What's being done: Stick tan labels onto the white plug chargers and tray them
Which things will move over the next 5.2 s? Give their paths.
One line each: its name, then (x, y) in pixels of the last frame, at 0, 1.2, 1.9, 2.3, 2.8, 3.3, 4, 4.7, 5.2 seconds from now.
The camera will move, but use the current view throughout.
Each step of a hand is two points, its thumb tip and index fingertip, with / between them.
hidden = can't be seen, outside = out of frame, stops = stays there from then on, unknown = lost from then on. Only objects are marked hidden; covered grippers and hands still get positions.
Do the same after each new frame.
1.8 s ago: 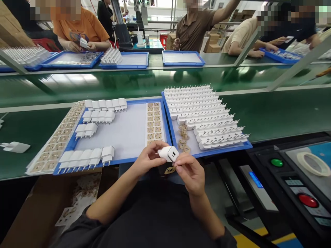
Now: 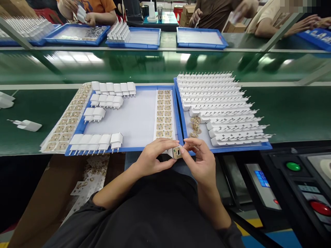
white plug charger: (174, 152) (176, 150) (136, 121) (128, 101) stops
white plug charger: hidden hidden hidden hidden hidden hidden hidden (202, 128) (175, 149)
tan label: (177, 152) (178, 154) (195, 132) hidden hidden hidden hidden hidden hidden
tan label: hidden hidden hidden hidden (159, 149) (163, 153) (194, 147) (193, 155) (175, 168)
left hand: (174, 157)/(182, 146) (178, 156)/(181, 148) (142, 123)/(138, 114) (130, 99)/(126, 93) (148, 111)/(147, 106) (163, 147)/(169, 141) (176, 130)/(180, 122) (202, 132)/(197, 119) (173, 157)/(179, 140)
right hand: (182, 149)/(184, 140) (184, 149)/(183, 147) (196, 134)/(195, 129) (196, 136)/(194, 132) (170, 154)/(166, 151) (169, 151)/(166, 150) (192, 152)/(191, 153) (198, 154)/(199, 156) (182, 163)/(183, 164)

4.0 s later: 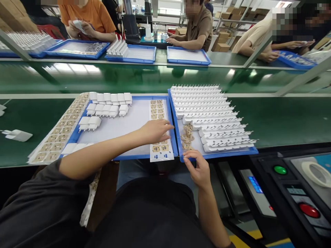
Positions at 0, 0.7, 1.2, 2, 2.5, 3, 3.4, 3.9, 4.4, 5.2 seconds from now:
white plug charger: hidden (193, 135) (168, 155) (165, 161) (164, 162) (164, 159) (164, 158) (166, 156) (125, 128) (103, 123)
tan label: (187, 153) (185, 160) (167, 173) (168, 163) (166, 162) (165, 162) (166, 161) (168, 163) (189, 138) hidden
left hand: (170, 137)/(174, 129) (192, 138)/(188, 126) (167, 163)/(172, 146) (168, 169)/(173, 155) (167, 168)/(173, 155) (169, 169)/(172, 152) (168, 165)/(172, 153) (169, 165)/(169, 149) (133, 131)/(127, 126) (106, 121)/(102, 117)
right hand: (185, 158)/(184, 159) (190, 160)/(191, 161) (174, 168)/(176, 169) (174, 158)/(175, 159) (171, 159)/(172, 159) (172, 155)/(172, 152) (170, 155)/(170, 154) (174, 163)/(172, 165) (190, 140)/(190, 134) (189, 141)/(188, 138)

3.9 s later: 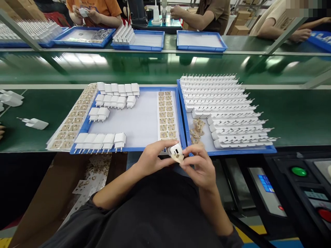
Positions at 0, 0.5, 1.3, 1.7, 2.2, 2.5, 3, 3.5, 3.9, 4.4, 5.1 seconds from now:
narrow sheet of tan labels: (167, 119) (167, 119) (167, 119) (167, 119) (167, 121) (169, 125) (168, 126) stops
white plug charger: (175, 150) (133, 121) (111, 114) (112, 116) (110, 114) (110, 114) (110, 114) (110, 114) (112, 114) (111, 114) (111, 119)
tan label: (177, 158) (199, 133) hidden hidden hidden hidden hidden hidden hidden hidden hidden
tan label: hidden hidden hidden hidden (173, 141) (175, 146) (174, 147) (184, 145) stops
left hand: (178, 159)/(178, 144) (141, 123)/(135, 118) (113, 112)/(110, 109) (116, 109)/(110, 106) (169, 148)/(170, 137) (170, 157)/(174, 142) (171, 159)/(173, 142) (164, 145)/(160, 129) (116, 110)/(96, 100) (116, 115)/(100, 101) (112, 101)/(99, 92)
right hand: (183, 158)/(182, 160) (201, 135)/(201, 129) (199, 136)/(198, 132) (198, 136)/(197, 132) (182, 146)/(178, 141) (180, 152)/(177, 149) (178, 146)/(176, 146) (190, 144)/(189, 144) stops

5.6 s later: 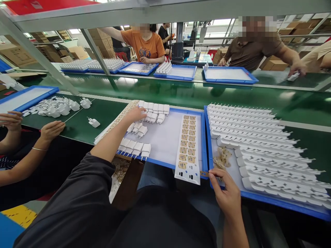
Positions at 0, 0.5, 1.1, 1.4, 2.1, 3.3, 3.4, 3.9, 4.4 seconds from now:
white plug charger: hidden hidden hidden hidden hidden (218, 138) (219, 138) (198, 166) (193, 169)
tan label: (204, 174) (204, 173) (203, 173) (203, 173) (203, 172) (208, 177) (208, 176) (202, 187) (197, 186)
left hand: (147, 115)/(145, 111) (145, 114)/(146, 111) (145, 112)/(144, 112) (146, 112)/(144, 110) (145, 115)/(144, 107) (224, 144)/(226, 138) (224, 145)/(227, 139) (196, 170)/(196, 156) (193, 178)/(198, 162)
right hand: (211, 175)/(210, 174) (211, 175)/(209, 174) (211, 175)/(209, 175) (211, 175)/(209, 175) (210, 175)/(209, 175) (217, 177)/(214, 177) (217, 178)/(215, 177) (211, 184)/(212, 185) (204, 178)/(204, 179)

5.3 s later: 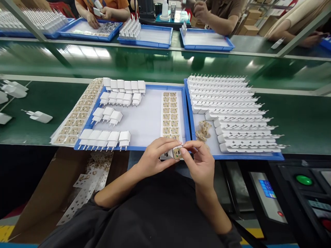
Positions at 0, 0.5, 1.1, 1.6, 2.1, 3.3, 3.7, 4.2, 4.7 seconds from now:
narrow sheet of tan labels: (171, 122) (171, 122) (171, 122) (171, 122) (171, 122) (171, 131) (172, 133) (173, 130) (173, 130)
white plug charger: (174, 152) (174, 150) (175, 149) (173, 147) (131, 116) (126, 118) stops
white plug charger: hidden hidden hidden hidden hidden hidden hidden (196, 107) (191, 147)
tan label: (177, 153) (176, 151) (177, 153) (179, 163) (204, 132) hidden hidden hidden hidden
tan label: hidden hidden hidden hidden hidden (178, 146) (197, 149) (201, 149) (194, 165)
left hand: (178, 158)/(183, 144) (177, 157)/(181, 143) (176, 155)/(181, 150) (175, 153)/(175, 140) (138, 118)/(134, 114) (168, 152)/(171, 145) (176, 144)/(178, 138) (198, 111)/(201, 104) (190, 154)/(186, 139)
right hand: (183, 148)/(183, 148) (185, 145)/(188, 140) (182, 149)/(181, 148) (183, 164)/(183, 166) (204, 136)/(206, 130) (177, 152)/(173, 152) (205, 151)/(203, 151) (209, 152)/(206, 150) (199, 165)/(199, 166)

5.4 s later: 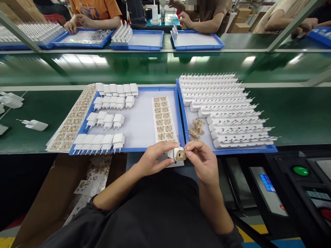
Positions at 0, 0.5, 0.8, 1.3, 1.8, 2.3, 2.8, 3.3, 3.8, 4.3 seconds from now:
narrow sheet of tan labels: (164, 128) (164, 128) (164, 128) (164, 128) (164, 128) (164, 128) (164, 128) (164, 136) (164, 132) (165, 132)
white plug charger: (176, 154) (175, 154) (173, 154) (173, 151) (173, 153) (138, 125) (127, 117) hidden hidden hidden
tan label: (181, 156) (179, 156) (176, 156) (176, 158) (175, 156) (198, 129) hidden hidden hidden hidden
tan label: hidden hidden hidden hidden hidden hidden hidden (164, 153) (168, 166) (195, 143)
left hand: (175, 162)/(181, 145) (175, 162)/(181, 146) (174, 162)/(180, 148) (174, 159)/(178, 154) (172, 163)/(175, 149) (143, 126)/(137, 121) (130, 113)/(123, 114) (164, 154)/(167, 145) (162, 144)/(166, 140) (203, 117)/(206, 104)
right hand: (188, 150)/(187, 151) (185, 151)/(185, 152) (180, 152)/(182, 152) (178, 152)/(180, 150) (179, 155)/(178, 155) (197, 133)/(197, 127) (193, 139)/(190, 134) (173, 156)/(168, 153) (173, 157)/(171, 157) (201, 145)/(199, 146)

